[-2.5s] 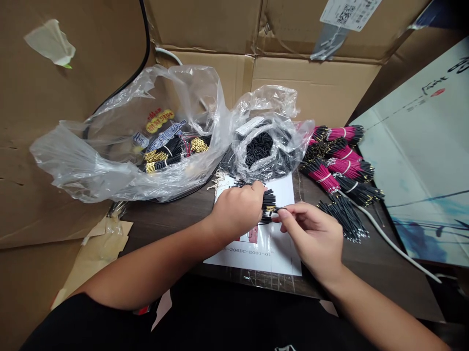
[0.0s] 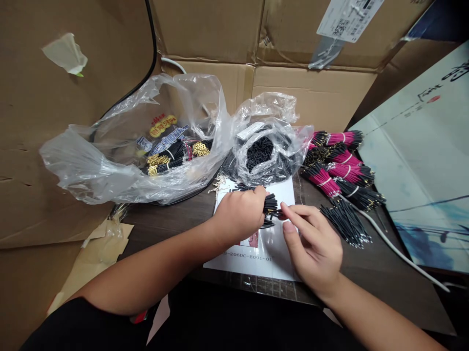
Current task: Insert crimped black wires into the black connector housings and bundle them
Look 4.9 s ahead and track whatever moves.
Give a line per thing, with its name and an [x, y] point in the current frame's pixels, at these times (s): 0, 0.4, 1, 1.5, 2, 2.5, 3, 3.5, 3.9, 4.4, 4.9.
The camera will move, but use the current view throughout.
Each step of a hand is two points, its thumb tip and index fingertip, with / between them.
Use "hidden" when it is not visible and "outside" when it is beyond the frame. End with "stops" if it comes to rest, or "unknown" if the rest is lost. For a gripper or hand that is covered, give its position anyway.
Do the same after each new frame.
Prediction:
bunch of black wires with gold crimped tips: [269, 205] [269, 204] [269, 205] [269, 206] [269, 205] [254, 187] [226, 169] [255, 200] [256, 201] [259, 202] [261, 209]
left hand: [260, 204]/[258, 201] [258, 207]/[260, 202] [259, 208]/[259, 205] [256, 208]/[256, 206] [259, 210]/[258, 212] [267, 187]/[257, 198] [249, 166]/[248, 183] [277, 208]/[274, 223] [275, 208]/[273, 217] [277, 202]/[269, 204] [276, 205]/[270, 210]
right hand: [288, 227]/[284, 206] [283, 233]/[282, 208] [278, 225]/[279, 199] [280, 227]/[278, 212] [268, 232]/[279, 203] [271, 217]/[266, 208] [265, 192]/[263, 188] [257, 193]/[261, 193] [263, 191]/[265, 191] [283, 201]/[277, 200] [284, 214]/[285, 198]

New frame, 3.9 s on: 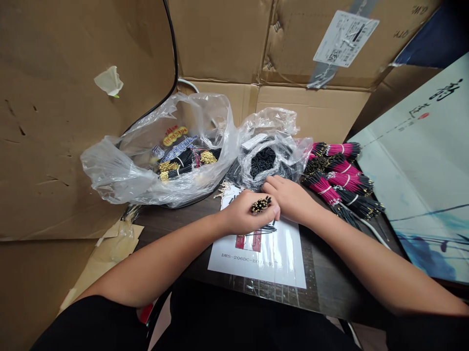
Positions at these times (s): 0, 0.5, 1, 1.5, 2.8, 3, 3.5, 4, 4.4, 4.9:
bunch of black wires with gold crimped tips: [259, 206] [263, 206] [264, 213] [268, 217] [269, 213] stops
left hand: [277, 212]/[276, 221] [279, 207]/[272, 209] [279, 210]/[273, 215] [282, 215]/[278, 219] [275, 208]/[270, 205] [275, 205]/[270, 204] [275, 203]/[269, 202] [274, 202]/[269, 202] stops
right hand: [266, 197]/[268, 197] [285, 206]/[280, 205] [286, 219]/[286, 203] [284, 218]/[286, 207] [291, 230]/[290, 224] [291, 232]/[291, 226] [290, 236]/[286, 229] [292, 235]/[289, 228] stops

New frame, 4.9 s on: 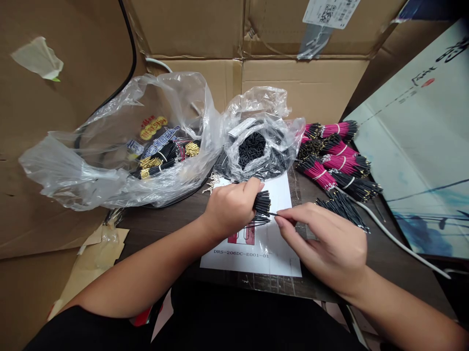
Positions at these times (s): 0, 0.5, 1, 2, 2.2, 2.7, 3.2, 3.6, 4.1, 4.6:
bunch of black wires with gold crimped tips: [261, 203] [265, 210] [268, 218] [266, 219] stops
left hand: [260, 192]/[256, 192] [262, 211]/[268, 213] [289, 237]/[281, 252] [287, 238]/[276, 260] [287, 239]/[276, 260] [288, 240]/[275, 258] [288, 241]/[273, 262] [287, 243]/[271, 267] [288, 239]/[274, 263] [287, 238]/[273, 262]
right hand: [283, 225]/[280, 218] [287, 223]/[283, 213] [294, 214]/[287, 211] [286, 211]/[279, 211] [283, 211]/[279, 213] [283, 214]/[277, 216] [285, 207]/[277, 213] [281, 210]/[272, 218] [283, 207]/[276, 208] [274, 213]/[270, 214]

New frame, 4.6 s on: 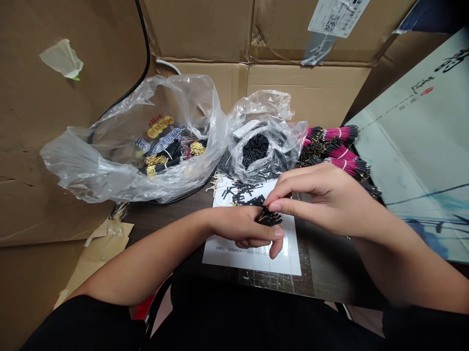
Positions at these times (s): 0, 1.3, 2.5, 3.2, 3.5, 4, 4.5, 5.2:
bunch of black wires with gold crimped tips: [267, 217] [263, 201] [263, 202] [260, 202] [260, 202] [258, 199] [256, 197] [265, 203]
left hand: [288, 234]/[274, 257] [288, 213]/[274, 230] [282, 213]/[272, 230] unknown
right hand: [277, 209]/[273, 210] [285, 200]/[267, 195] [282, 198]/[263, 186] [267, 218]/[263, 185] [261, 227]/[266, 192] [273, 220]/[274, 197] [278, 218]/[266, 202] [285, 218]/[277, 199]

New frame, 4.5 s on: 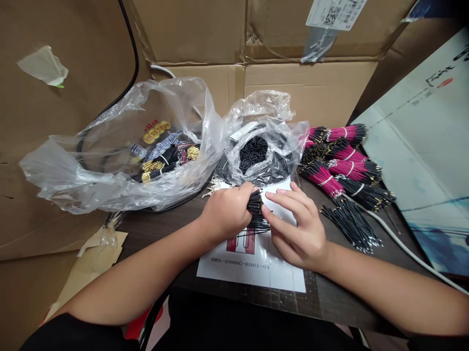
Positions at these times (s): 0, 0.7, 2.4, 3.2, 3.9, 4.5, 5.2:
bunch of black wires with gold crimped tips: [254, 204] [264, 214] [265, 221] [255, 220] [258, 215] [301, 210] [334, 231]
left hand: [251, 202]/[251, 197] [279, 222]/[261, 233] [268, 225]/[263, 234] unknown
right hand: [278, 228]/[263, 211] [286, 229]/[275, 210] [284, 229]/[271, 220] [263, 237]/[253, 241] [264, 229]/[258, 242] [306, 227]/[313, 235] [342, 243]/[353, 249]

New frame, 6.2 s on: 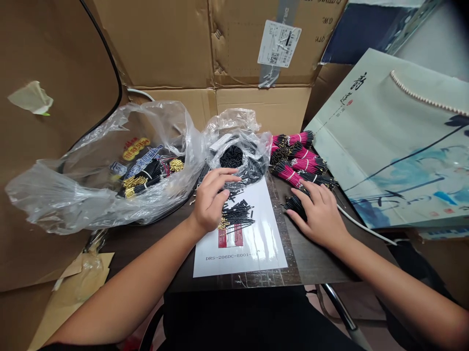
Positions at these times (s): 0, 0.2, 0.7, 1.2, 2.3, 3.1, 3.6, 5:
left hand: [228, 191]/[242, 182] [226, 190]/[240, 182] [226, 190]/[240, 184] [226, 190]/[240, 184] [289, 213]/[281, 209] [300, 195]/[304, 195] [281, 206]/[276, 197] [223, 184]/[228, 182]
right hand: [294, 210]/[295, 191] [310, 200]/[307, 191] [309, 194]/[303, 191] [305, 198]/[302, 192] [340, 210]/[337, 200] [339, 221]/[337, 210] [333, 226]/[334, 209] [239, 233]/[240, 223]

